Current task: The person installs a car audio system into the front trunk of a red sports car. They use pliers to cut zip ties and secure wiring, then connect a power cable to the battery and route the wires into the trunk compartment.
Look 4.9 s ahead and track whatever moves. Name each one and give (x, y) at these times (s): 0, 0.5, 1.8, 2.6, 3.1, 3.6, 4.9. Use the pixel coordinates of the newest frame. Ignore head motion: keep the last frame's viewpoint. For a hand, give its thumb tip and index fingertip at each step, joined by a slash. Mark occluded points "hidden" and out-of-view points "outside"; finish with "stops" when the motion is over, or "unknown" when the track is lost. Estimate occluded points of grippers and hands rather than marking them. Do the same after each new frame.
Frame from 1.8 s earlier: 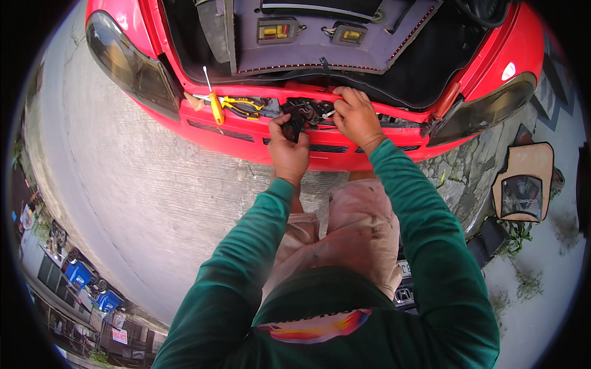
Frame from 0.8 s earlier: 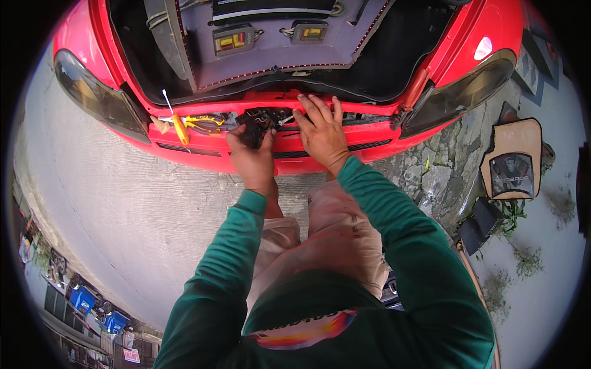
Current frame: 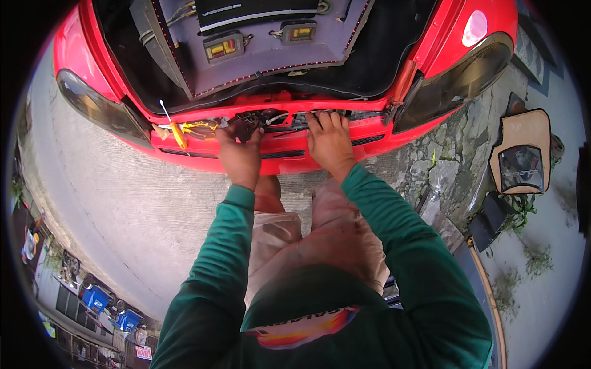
left hand: (259, 130)/(238, 127) (261, 130)/(241, 127) (247, 115)/(254, 120) (254, 120)/(263, 125) (250, 114)/(253, 129) (258, 121)/(251, 129) (271, 129)/(256, 112)
right hand: (311, 134)/(308, 116) (277, 128)/(273, 114) (276, 122)/(269, 114) (282, 128)/(277, 120) (275, 127)/(273, 120) (291, 107)/(294, 96) (330, 131)/(323, 111)

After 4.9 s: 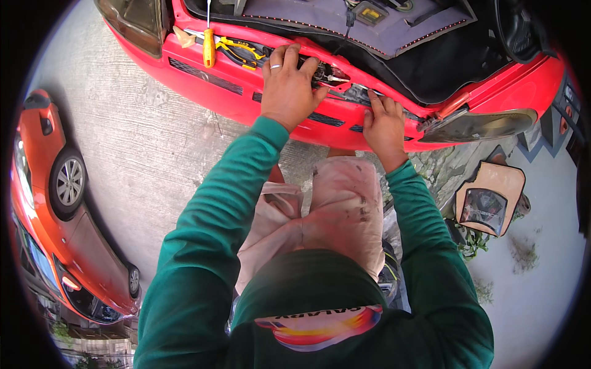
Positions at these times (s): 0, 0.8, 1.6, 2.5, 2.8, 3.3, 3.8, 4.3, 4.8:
black hood latch mechanism: (316, 72) (340, 76) hidden (322, 64) (322, 64) (322, 64) (322, 64) (325, 73) (322, 73)
white release cable: (340, 79) (371, 90) (392, 99) (414, 91) stops
left hand: (321, 86)/(315, 61) (331, 77)/(327, 72) (355, 85)/(355, 77) (393, 96)/(385, 98) (401, 101)/(398, 103) (395, 98)/(394, 100) (301, 95)/(280, 70) (330, 79)/(299, 75) (307, 77)/(297, 69)
right hand: (369, 114)/(370, 93) (374, 118)/(379, 96) (412, 115)/(409, 100) (421, 106)/(418, 102) (418, 92)/(419, 87) (406, 96)/(407, 90) (413, 86)/(416, 85) (433, 88)/(439, 90) (439, 96)/(438, 95)

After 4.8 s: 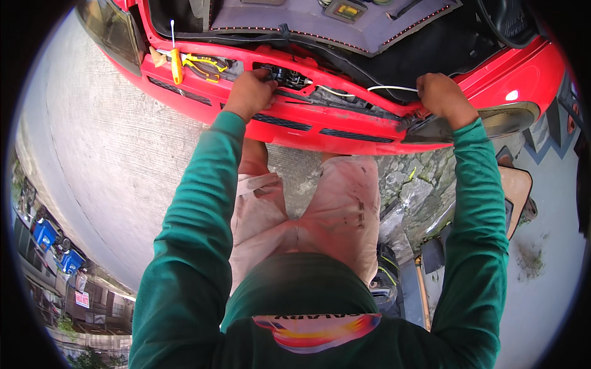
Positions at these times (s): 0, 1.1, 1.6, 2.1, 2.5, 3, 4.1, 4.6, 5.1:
black hood latch mechanism: (284, 77) (278, 77) (281, 77) (281, 76) (279, 76) (272, 78) (273, 75) (278, 70) (270, 67)
white release cable: (390, 88) (386, 92) (374, 91) (397, 94) stops
thin black wire with plug connector: (285, 33) (285, 33) (285, 33) (285, 33) (285, 33) (306, 45) (328, 34) (326, 35) (312, 21)
left hand: (276, 82)/(270, 74) (267, 89)/(262, 71) (270, 85)/(267, 70) (273, 82)/(273, 65) (270, 85)/(274, 71) (269, 91)/(275, 79) (314, 80)/(304, 72) (301, 81)/(296, 71) (296, 90)/(293, 74)
right hand: (423, 91)/(423, 90) (409, 106)/(408, 93) (387, 100)/(388, 87) (323, 88)/(322, 66) (324, 75)/(328, 55) (319, 29)/(312, 35) (318, 50)/(312, 59) (310, 49)/(302, 52) (290, 75)/(297, 67)

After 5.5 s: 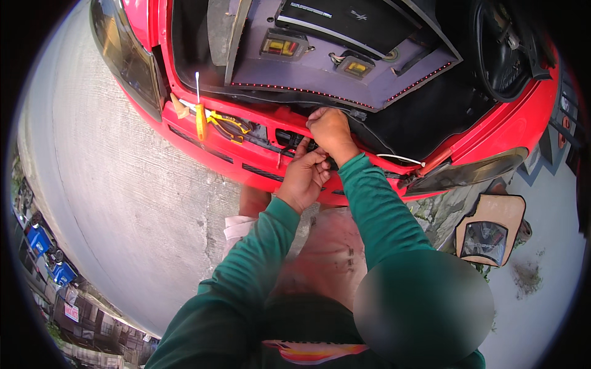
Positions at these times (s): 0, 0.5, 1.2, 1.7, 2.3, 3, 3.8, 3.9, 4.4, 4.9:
black hood latch mechanism: (294, 142) (298, 136) (301, 132) (313, 132) (323, 126) hidden hidden (313, 136) (301, 143) (298, 148)
yellow and black needle-nose pliers: (223, 125) (223, 125) (223, 125) (223, 125) (223, 125) (234, 112) (283, 143) (305, 156) (352, 145) (336, 144)
thin black wire with plug connector: (355, 114) (373, 106) (361, 106) hidden hidden hidden hidden hidden (315, 123) (313, 123)
left hand: (322, 154)/(314, 136) (328, 150)/(319, 127) (332, 141)/(327, 127) (340, 142)/(323, 117) (347, 142)/(335, 117) (348, 139)/(350, 125) (344, 147)/(343, 140) (343, 153)/(341, 135) (331, 163)/(321, 132) (328, 166)/(317, 135)
right hand: (306, 122)/(312, 120) (320, 110)/(318, 110) (322, 111)/(317, 114) (326, 108)/(326, 112) (329, 105)/(328, 108) (247, 133)/(252, 104) (294, 159)/(302, 157) (319, 172)/(315, 171) (369, 168)/(371, 161) (339, 165)/(350, 152)

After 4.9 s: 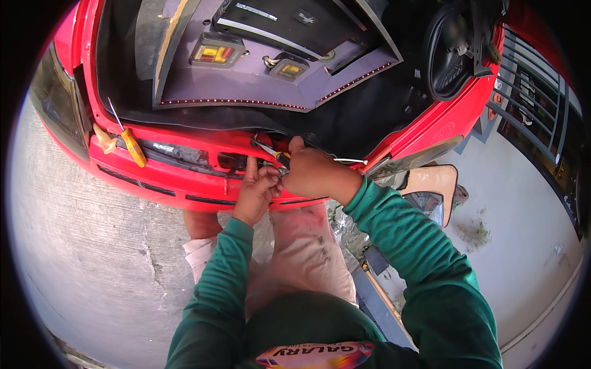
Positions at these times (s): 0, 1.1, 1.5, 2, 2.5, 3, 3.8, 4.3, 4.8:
yellow and black needle-nose pliers: (282, 158) (290, 159) (319, 167) (266, 200) (266, 200) (267, 203) (271, 205) (271, 210) (281, 208)
thin black wire with plug connector: (256, 138) (257, 139) (266, 136) (278, 133) stops
small metal wire ring: (140, 183) (140, 183) (140, 183) (141, 175) (138, 173) (145, 175) (138, 166) (136, 168) (133, 170)
left hand: (273, 179)/(255, 146) (272, 176)/(257, 148) (208, 196)/(195, 180) (151, 177)/(143, 178) (147, 171)/(135, 168) (152, 178)/(146, 173) (147, 170)/(137, 169) (143, 168)/(135, 164) (143, 169)/(124, 168)
right hand: (288, 180)/(296, 163) (306, 177)/(303, 158) (332, 190)/(328, 168) (285, 216)/(277, 192) (282, 216)/(275, 194) (283, 218)/(277, 196) (286, 222)/(281, 200) (284, 226)/(281, 210) (287, 228)/(289, 207)

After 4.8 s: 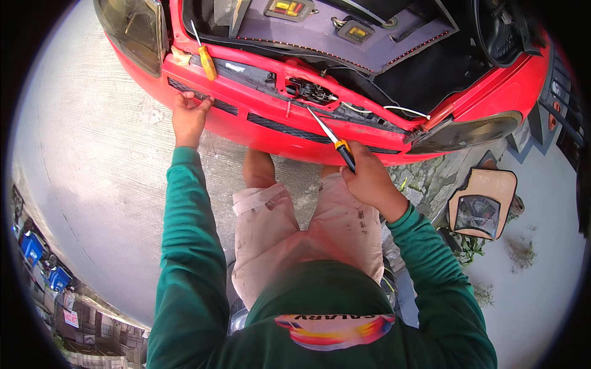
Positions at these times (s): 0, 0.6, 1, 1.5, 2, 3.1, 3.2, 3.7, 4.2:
yellow and black needle-nose pliers: (341, 145) (254, 101) (240, 93) (243, 94) (249, 96) stops
thin black wire with plug connector: (343, 69) (343, 69) (343, 69) hidden hidden hidden hidden (344, 65) (355, 60)
small wooden-handled brush: (181, 56) (181, 56) (181, 56) (168, 56) (265, 117) (376, 137) (373, 135) (387, 137) (389, 138)
left hand: (210, 98)/(191, 95) (201, 100)/(185, 95) (179, 74)/(165, 61) (180, 58)/(171, 61) (251, 130)/(264, 111) (358, 132)/(364, 116) (362, 122)/(369, 105) (380, 97)/(380, 88) (385, 85)/(379, 78)
right hand: (344, 168)/(349, 147) (271, 116)/(268, 97) (254, 114)/(250, 92) (262, 119)/(261, 97) (305, 151)/(311, 122) (384, 145)/(386, 138) (382, 145)/(383, 137) (397, 154)/(402, 140) (446, 128)/(447, 114)

